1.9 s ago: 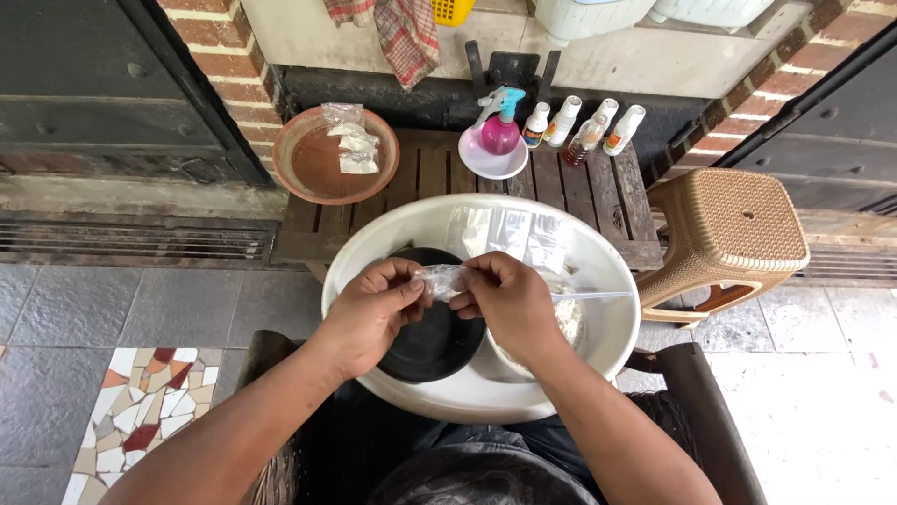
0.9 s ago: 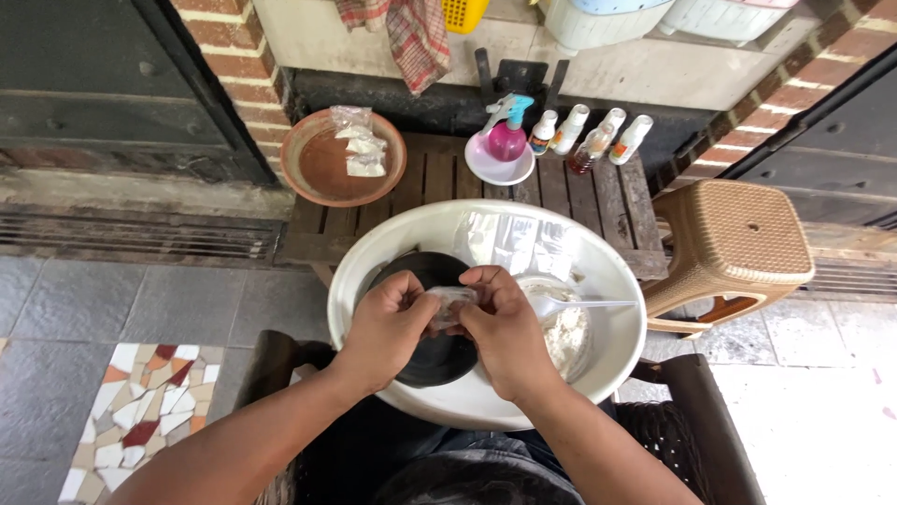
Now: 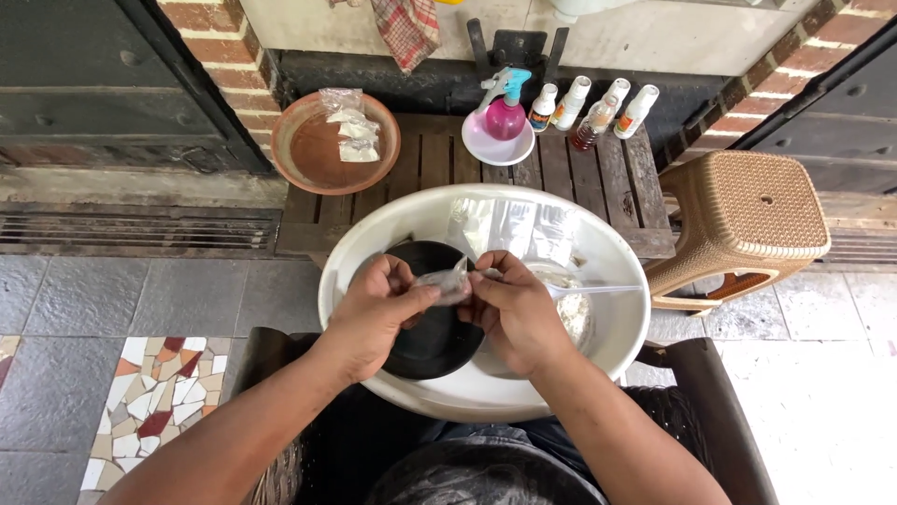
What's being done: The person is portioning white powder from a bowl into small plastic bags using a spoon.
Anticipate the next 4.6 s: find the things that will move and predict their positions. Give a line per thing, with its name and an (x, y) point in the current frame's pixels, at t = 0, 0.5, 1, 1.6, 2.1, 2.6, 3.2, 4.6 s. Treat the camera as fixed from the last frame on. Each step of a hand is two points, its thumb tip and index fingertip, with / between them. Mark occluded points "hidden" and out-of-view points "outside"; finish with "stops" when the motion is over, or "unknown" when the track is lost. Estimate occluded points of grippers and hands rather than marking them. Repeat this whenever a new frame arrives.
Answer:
small plastic bag of white powder: (447, 286) (440, 292) (447, 304) (445, 291) (440, 281) (443, 277) (453, 267) (453, 266)
left hand: (435, 289)/(409, 283) (409, 290)/(426, 298) (431, 316)/(426, 314) (430, 302)/(421, 299) (435, 287)/(442, 271) (422, 276)/(427, 278) (429, 281)/(429, 268) (434, 284)/(434, 273)
right hand: (472, 277)/(472, 268) (459, 304)/(448, 298) (460, 310)/(466, 308) (463, 300)/(453, 252) (461, 287)/(463, 260) (467, 275)/(467, 274) (468, 265)/(469, 261) (473, 257)/(466, 269)

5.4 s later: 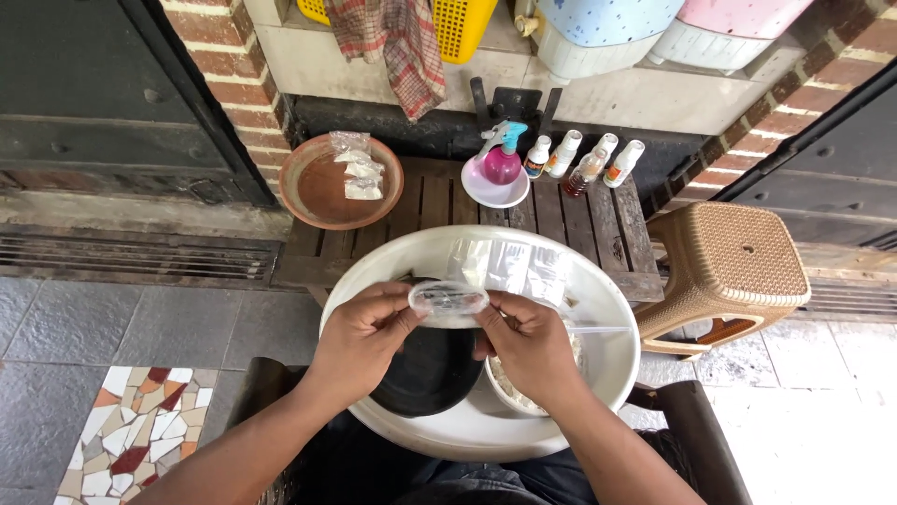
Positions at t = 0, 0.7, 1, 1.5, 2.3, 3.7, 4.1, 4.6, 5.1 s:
small plastic bag of white powder: (448, 302) (445, 295) (449, 298) (446, 310) (442, 315) (368, 174) (369, 180) stops
left hand: (430, 304)/(433, 297) (424, 305)/(420, 305) (428, 315)/(414, 311) (440, 329)/(422, 278) (435, 316)/(431, 285) (359, 186)/(361, 185) (356, 188)/(363, 187) (345, 178)/(355, 179) (345, 197)/(358, 187)
right hand: (477, 299)/(465, 299) (471, 293)/(466, 308) (472, 305)/(477, 305) (463, 317)/(473, 299) (464, 315)/(468, 297) (692, 373)/(691, 356) (705, 388)/(698, 373) (714, 402)/(704, 384) (717, 394)/(705, 386)

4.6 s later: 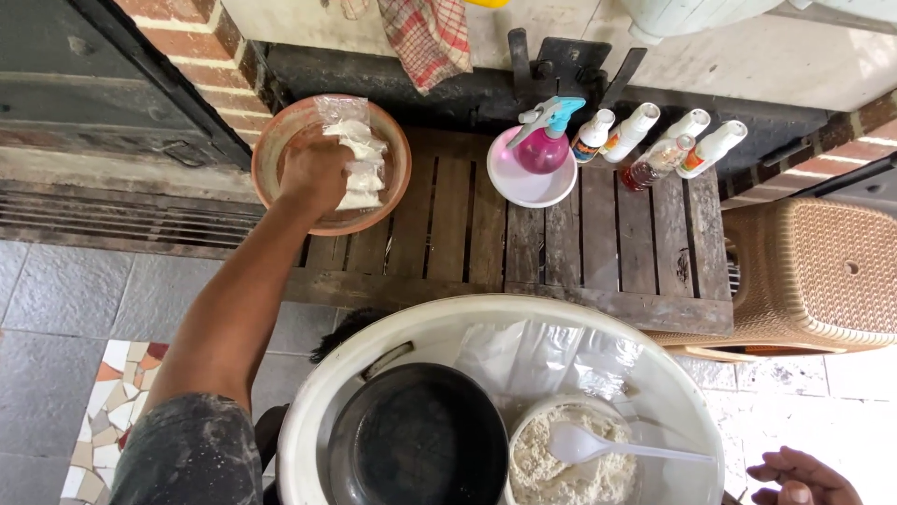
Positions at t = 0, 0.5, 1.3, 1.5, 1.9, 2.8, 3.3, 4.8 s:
empty clear plastic bag: hidden hidden hidden hidden hidden hidden (490, 393) (516, 418)
stack of clear plastic bags: (549, 358) (549, 358) (549, 358) (549, 358) (549, 358) (549, 358) (529, 381) (559, 414)
large white basin: (500, 433) (500, 433) (500, 433) (500, 433) (499, 453) (502, 496) stops
left hand: (336, 170)/(349, 170) (338, 193)/(354, 178) (336, 196)/(361, 147) (332, 170)/(353, 132) (348, 395)/(347, 335) (447, 454)/(441, 428) (481, 397)/(472, 386) (500, 408)/(501, 392)
right hand: (786, 489)/(772, 457) (793, 482)/(774, 460) (782, 481)/(764, 457) (789, 478)/(772, 457) (712, 487)/(698, 470) (754, 504)/(770, 463) (520, 402)/(521, 369) (547, 439)/(535, 432)

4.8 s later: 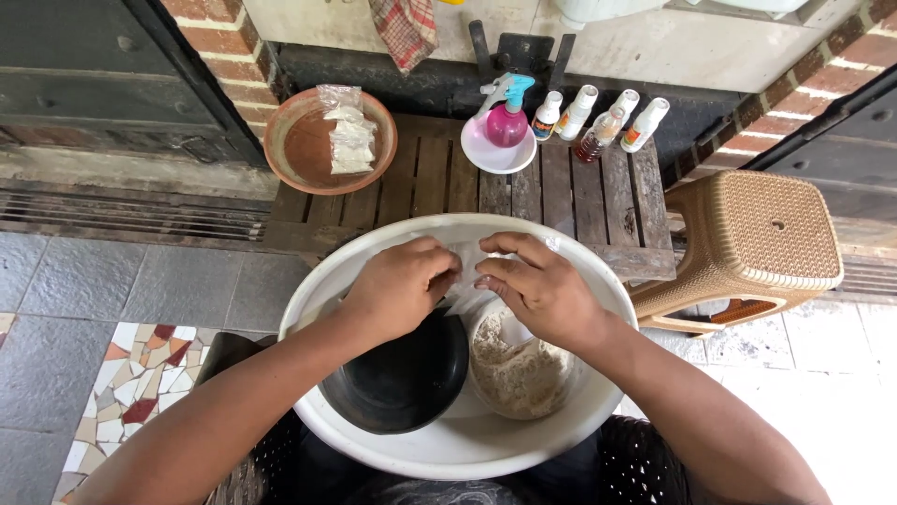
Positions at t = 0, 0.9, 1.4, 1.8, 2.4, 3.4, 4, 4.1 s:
empty clear plastic bag: (464, 274) (451, 267) (378, 236) (325, 265) (353, 314) (411, 334) (409, 315) (413, 321)
stack of clear plastic bags: (496, 269) (488, 270) (499, 262) (551, 272) (460, 267) (472, 260) stops
left hand: (454, 276)/(456, 267) (413, 245)/(410, 245) (325, 218)/(321, 216) (245, 255)/(256, 254) (235, 298)/(250, 307) (398, 334)/(386, 349) (429, 355)/(411, 363) (422, 354)/(377, 380)
right hand: (484, 276)/(473, 267) (498, 271)/(495, 282) (554, 227)/(542, 239) (590, 190)/(585, 194) (427, 257)/(413, 225) (427, 363)/(444, 366) (431, 356)/(445, 342) (457, 351)/(466, 311)

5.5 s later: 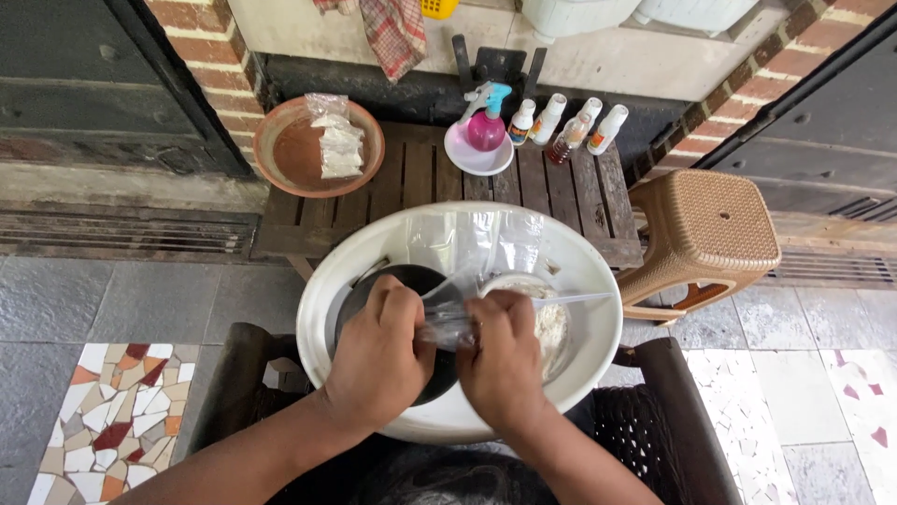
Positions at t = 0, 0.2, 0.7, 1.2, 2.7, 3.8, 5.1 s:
empty clear plastic bag: (447, 314) (452, 317) (447, 312) (451, 306) (446, 313) (421, 282) (400, 270)
left hand: (411, 334)/(410, 322) (423, 323)/(412, 349) (409, 330)/(410, 331) (426, 335)/(438, 336) (428, 321)/(437, 305) (404, 289)/(412, 272) (380, 273)/(389, 256)
right hand: (478, 338)/(474, 302) (465, 328)/(469, 296) (469, 328)/(477, 294) (484, 331)/(485, 292) (468, 334)/(457, 332) (614, 304)/(615, 313) (620, 311)/(617, 310)

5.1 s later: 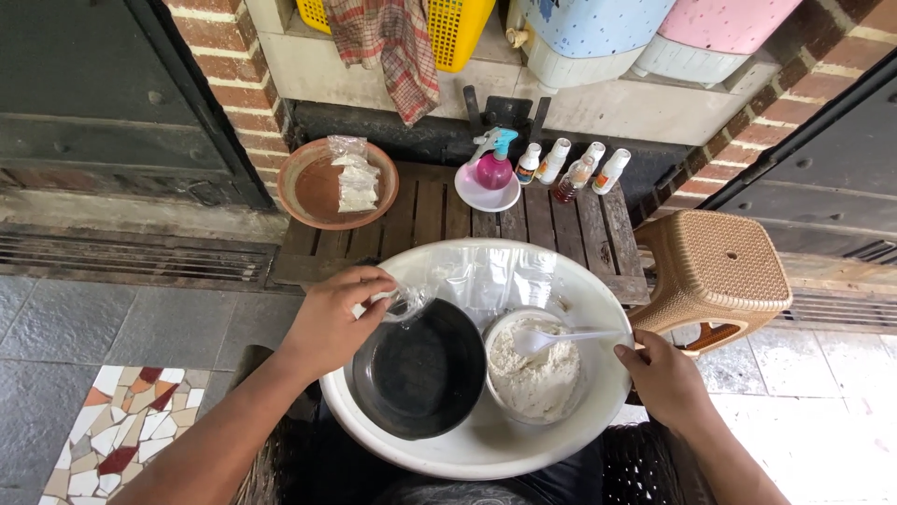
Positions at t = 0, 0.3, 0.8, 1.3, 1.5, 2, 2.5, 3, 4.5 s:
empty clear plastic bag: (405, 299) (401, 281) (412, 292) (468, 330) (461, 347) (444, 343) (449, 351) (450, 335) (458, 341)
white plastic spoon: (555, 338) (555, 338) (555, 338) (555, 338) (541, 328) stops
large white basin: (476, 358) (473, 350) (471, 338) stops
left hand: (386, 301)/(396, 286) (381, 281)/(387, 261) (393, 297)/(400, 279) (441, 338)/(455, 317) (442, 344)/(455, 332) (424, 348)/(445, 329) (434, 356)/(441, 349) (435, 335)/(440, 317) (437, 346)/(454, 338)
right hand: (620, 347)/(617, 346) (617, 344)/(614, 348) (642, 341)/(665, 312) (483, 373)/(458, 368) (575, 322)/(539, 318) (590, 324)/(555, 322) (583, 321)/(549, 321) (583, 324)/(558, 321) (568, 316)/(567, 322)

